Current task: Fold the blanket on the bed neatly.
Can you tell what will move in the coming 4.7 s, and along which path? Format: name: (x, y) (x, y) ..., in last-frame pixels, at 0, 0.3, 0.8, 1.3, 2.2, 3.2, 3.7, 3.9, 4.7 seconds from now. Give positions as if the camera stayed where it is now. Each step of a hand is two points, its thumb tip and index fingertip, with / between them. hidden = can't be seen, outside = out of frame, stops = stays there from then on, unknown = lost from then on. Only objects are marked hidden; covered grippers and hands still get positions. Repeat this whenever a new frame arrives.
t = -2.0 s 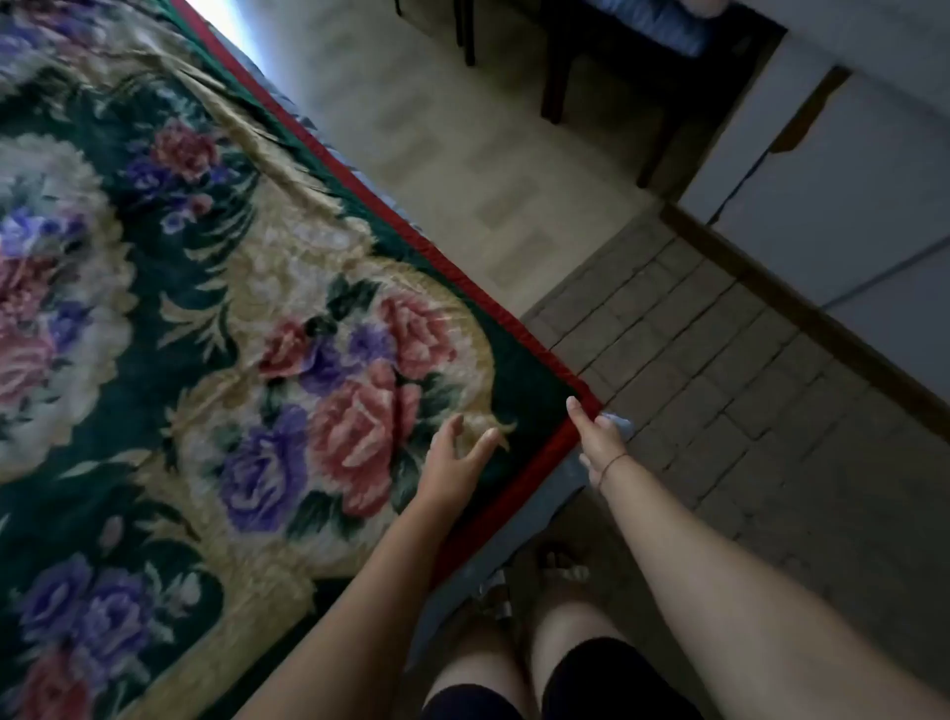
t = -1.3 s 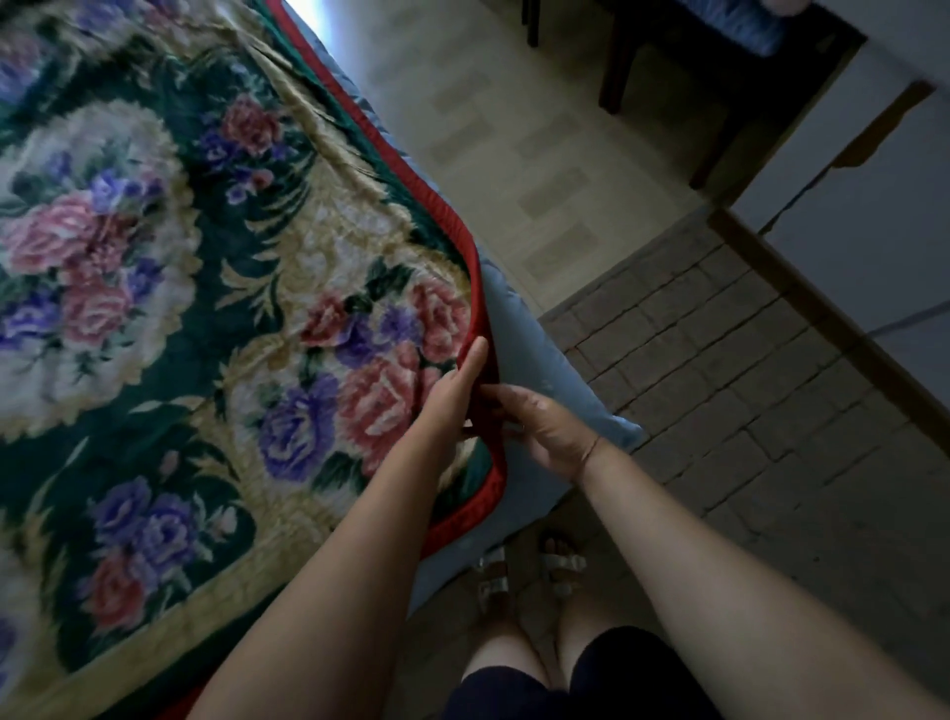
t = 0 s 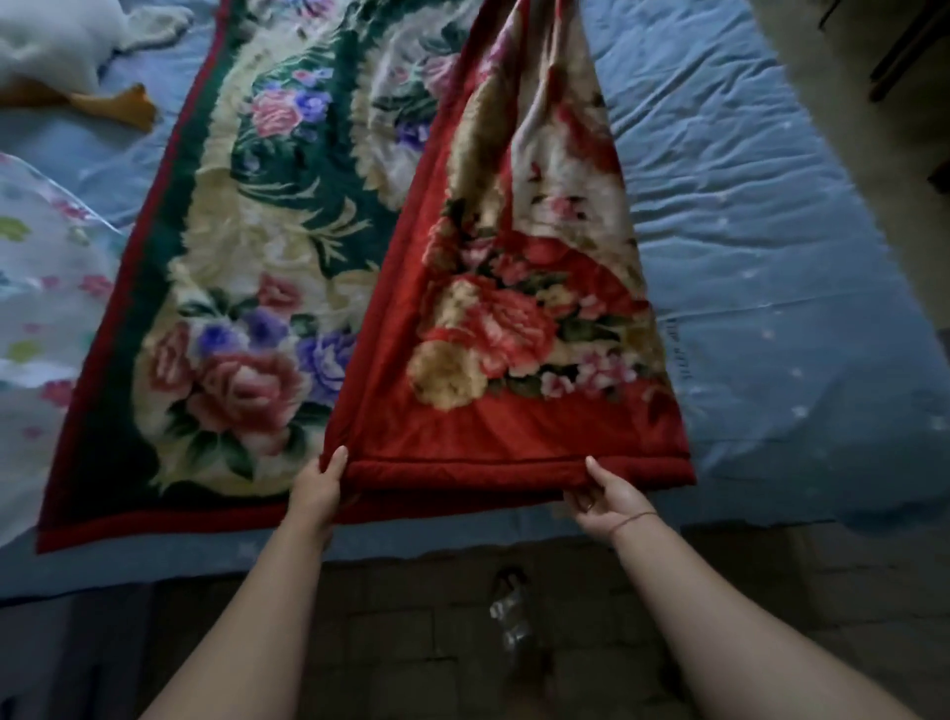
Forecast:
red and green floral blanket: (416, 223) (386, 249) (400, 262) (412, 254) outside stops
left hand: (344, 448)/(348, 446) (351, 479)/(352, 488) (385, 487)/(382, 499) (379, 483)/(351, 496) outside outside outside outside outside
right hand: (578, 455)/(571, 458) (601, 469)/(593, 475) (671, 469)/(663, 477) (674, 459)/(684, 489) outside outside outside outside outside

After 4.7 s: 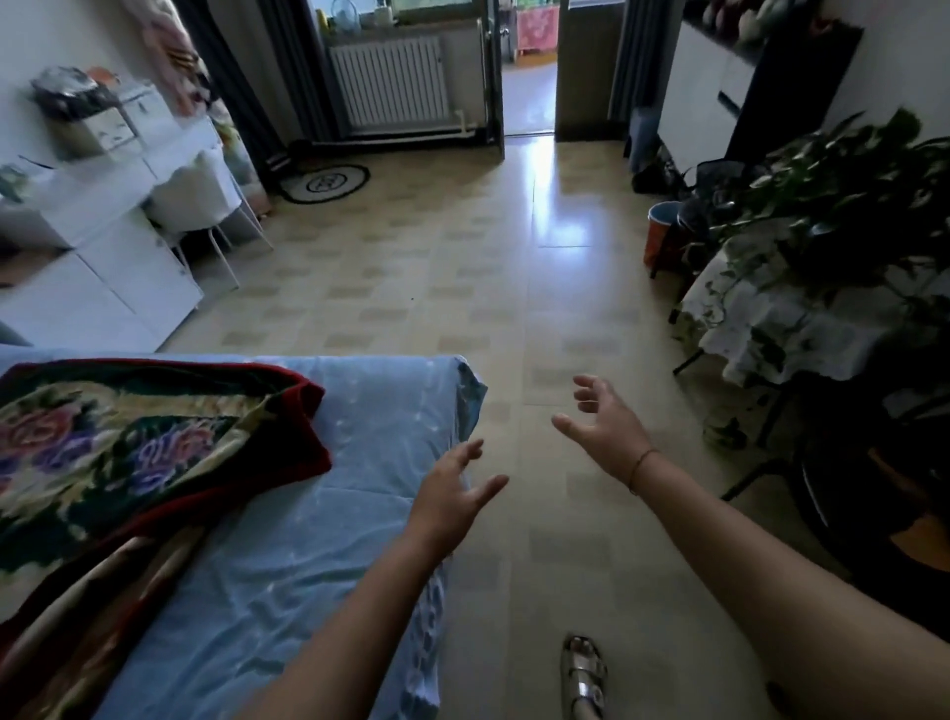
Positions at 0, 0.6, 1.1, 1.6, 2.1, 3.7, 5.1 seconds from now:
red and green floral blanket: (104, 490) (104, 490) (104, 490) (104, 490) (104, 490) (17, 499) (15, 489)
left hand: (507, 476)/(481, 437) (443, 265)/(426, 259) (391, 205)/(374, 207) (310, 231)/(293, 243) (240, 290)/(231, 307) (222, 346)/(221, 364) unknown
right hand: (550, 415)/(574, 377) (455, 239)/(462, 224) (396, 184)/(396, 175) (302, 205)/(291, 204) (214, 251)/(197, 257) (153, 360)/(158, 369) (129, 361)/(128, 362)

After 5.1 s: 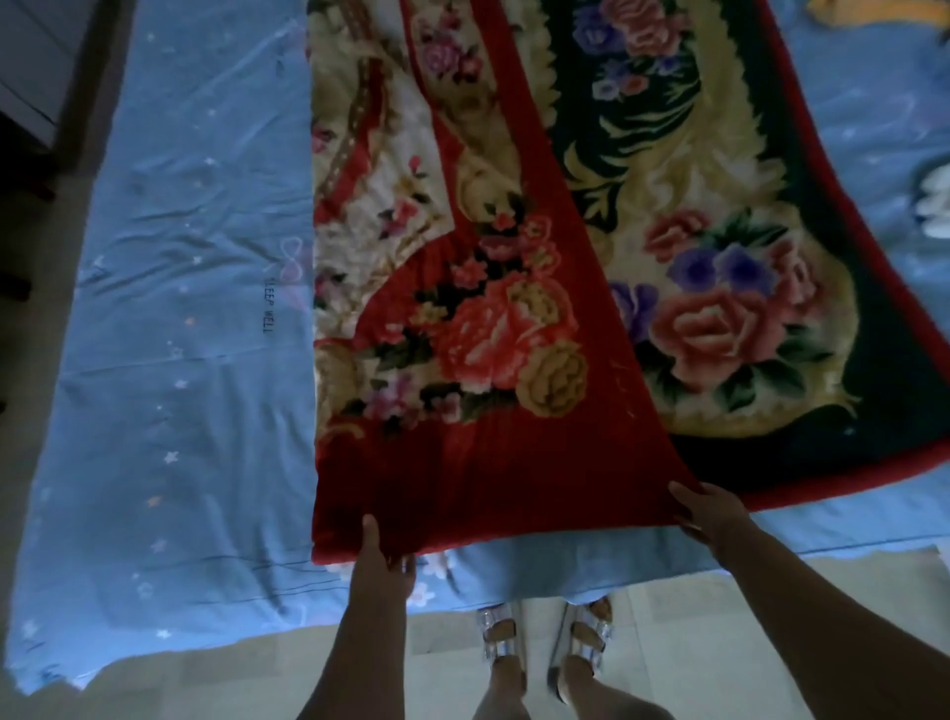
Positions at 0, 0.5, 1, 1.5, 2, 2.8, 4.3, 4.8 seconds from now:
red and green floral blanket: (557, 223) (543, 258) (548, 216) (548, 216) (631, 217) (566, 158) (463, 297) (475, 289)
right hand: (669, 484)/(673, 484) (666, 468)/(672, 466) (708, 470)/(725, 477) (917, 458)/(927, 463) outside (888, 404)/(856, 429) (641, 491)/(695, 498) (647, 492)/(677, 502)

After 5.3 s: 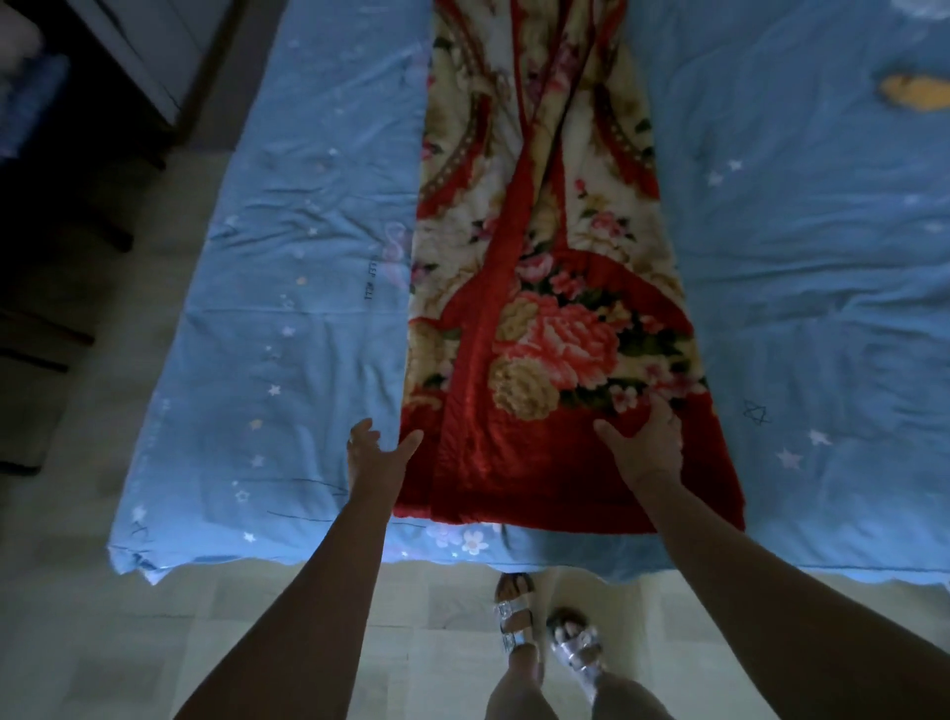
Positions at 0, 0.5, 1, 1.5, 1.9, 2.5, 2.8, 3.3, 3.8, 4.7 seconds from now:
left hand: (421, 432)/(372, 422) (215, 546)/(114, 530) outside outside outside outside outside outside outside outside
right hand: (595, 421)/(651, 396) (311, 488)/(372, 396) outside outside outside outside outside outside outside outside

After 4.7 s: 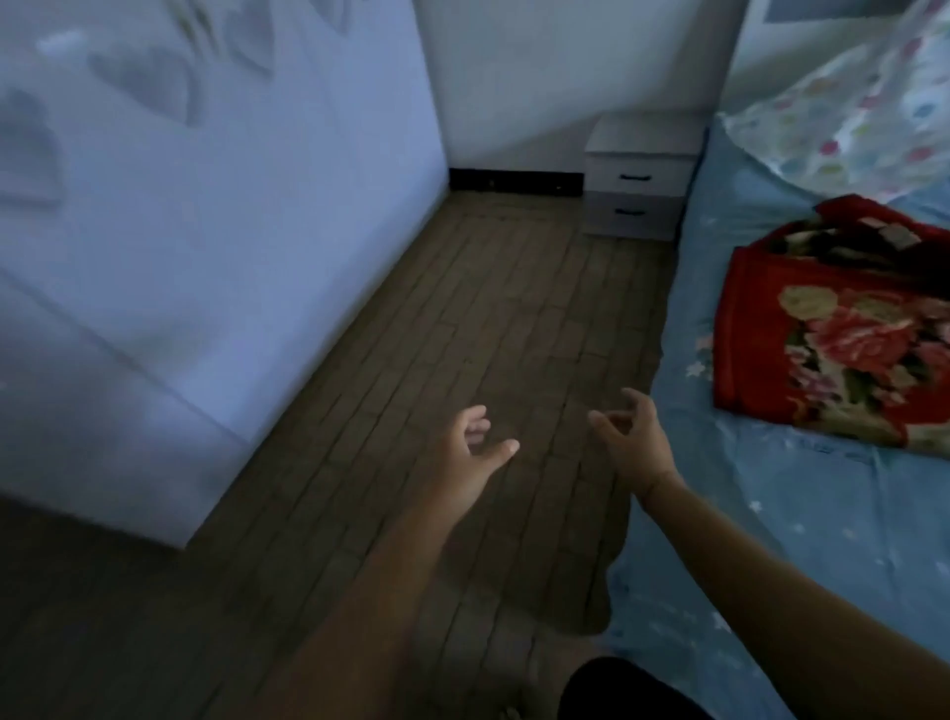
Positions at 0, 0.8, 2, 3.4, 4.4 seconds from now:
red and green floral blanket: (861, 327) (861, 327) (861, 327) outside outside
left hand: (511, 442)/(485, 409) (645, 201)/(642, 190) (801, 168)/(797, 171) (819, 167)/(817, 173) (765, 278)/(794, 265)
right hand: (594, 409)/(625, 386) (724, 203)/(748, 218) (838, 187)/(821, 209) (862, 201)/(868, 200) (774, 397)/(763, 409)

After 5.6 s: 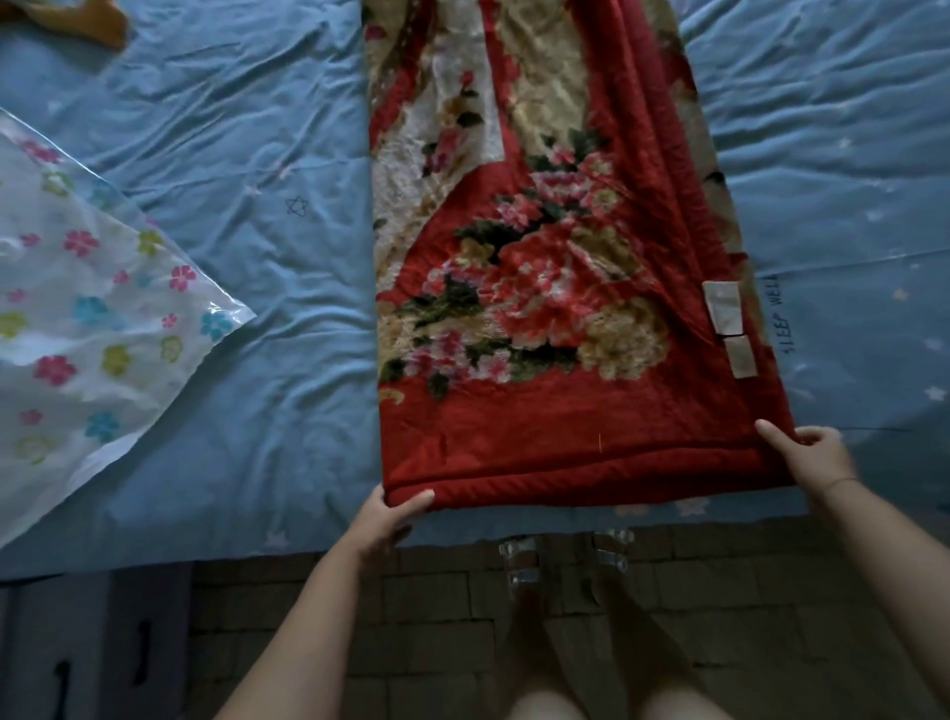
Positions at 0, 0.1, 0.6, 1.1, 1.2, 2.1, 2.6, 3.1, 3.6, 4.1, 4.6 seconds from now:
red and green floral blanket: (549, 215) (549, 213) (552, 213) (562, 170) (582, 173) (712, 675) outside (608, 353) (571, 207) (567, 241) (558, 239)
left hand: (446, 497)/(424, 480) (430, 463)/(421, 468) (422, 469)/(411, 482) (409, 494)/(398, 506) (412, 515)/(400, 527) outside outside (292, 553)/(350, 648) (356, 338)/(373, 348) (441, 464)/(435, 480) (427, 388)/(422, 390)
right hand: (749, 418)/(779, 429) (748, 414)/(778, 423) (750, 433)/(757, 440) (827, 452)/(822, 439) (860, 471)/(853, 458) outside outside unknown

